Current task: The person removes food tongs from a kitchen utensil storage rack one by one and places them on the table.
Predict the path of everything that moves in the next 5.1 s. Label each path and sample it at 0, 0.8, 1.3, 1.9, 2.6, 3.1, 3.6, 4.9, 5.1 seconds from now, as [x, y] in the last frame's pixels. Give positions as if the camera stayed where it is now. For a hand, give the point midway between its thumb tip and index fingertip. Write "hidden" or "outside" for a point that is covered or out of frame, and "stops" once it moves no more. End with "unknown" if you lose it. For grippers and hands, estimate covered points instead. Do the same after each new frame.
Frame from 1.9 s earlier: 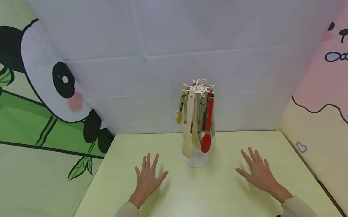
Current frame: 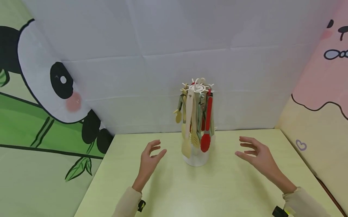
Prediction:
left hand: [158, 145] [158, 135] [161, 126] [162, 113] [166, 103] [171, 93] [178, 83] [194, 83] [194, 83]
right hand: [232, 144] [229, 137] [227, 131] [224, 125] [217, 118] [216, 114] [214, 111] [203, 109] [202, 109]

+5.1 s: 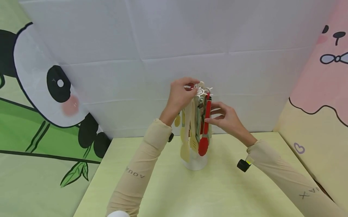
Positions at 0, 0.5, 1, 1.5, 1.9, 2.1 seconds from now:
right hand: [201, 113] [201, 112] [200, 112] [203, 110] [206, 109] [208, 108]

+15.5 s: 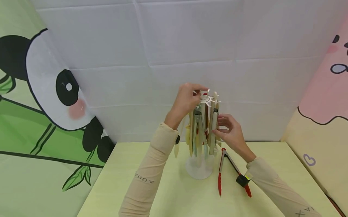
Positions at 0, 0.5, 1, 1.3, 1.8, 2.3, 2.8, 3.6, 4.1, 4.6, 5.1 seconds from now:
white-tipped metal tongs: [213, 133] [216, 134] [218, 135] [220, 136] [225, 137] [231, 139] [235, 142] [241, 146] [246, 150] [250, 154] [253, 157]
right hand: [210, 124] [211, 124] [214, 122] [216, 122] [220, 122] [225, 123] [228, 124] [233, 126] [236, 128] [240, 132] [242, 135]

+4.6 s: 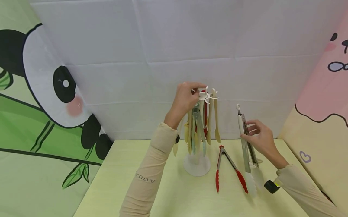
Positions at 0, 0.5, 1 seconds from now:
white-tipped metal tongs: [248, 151] [251, 155] [254, 159]
right hand: [238, 129] [240, 132] [241, 136]

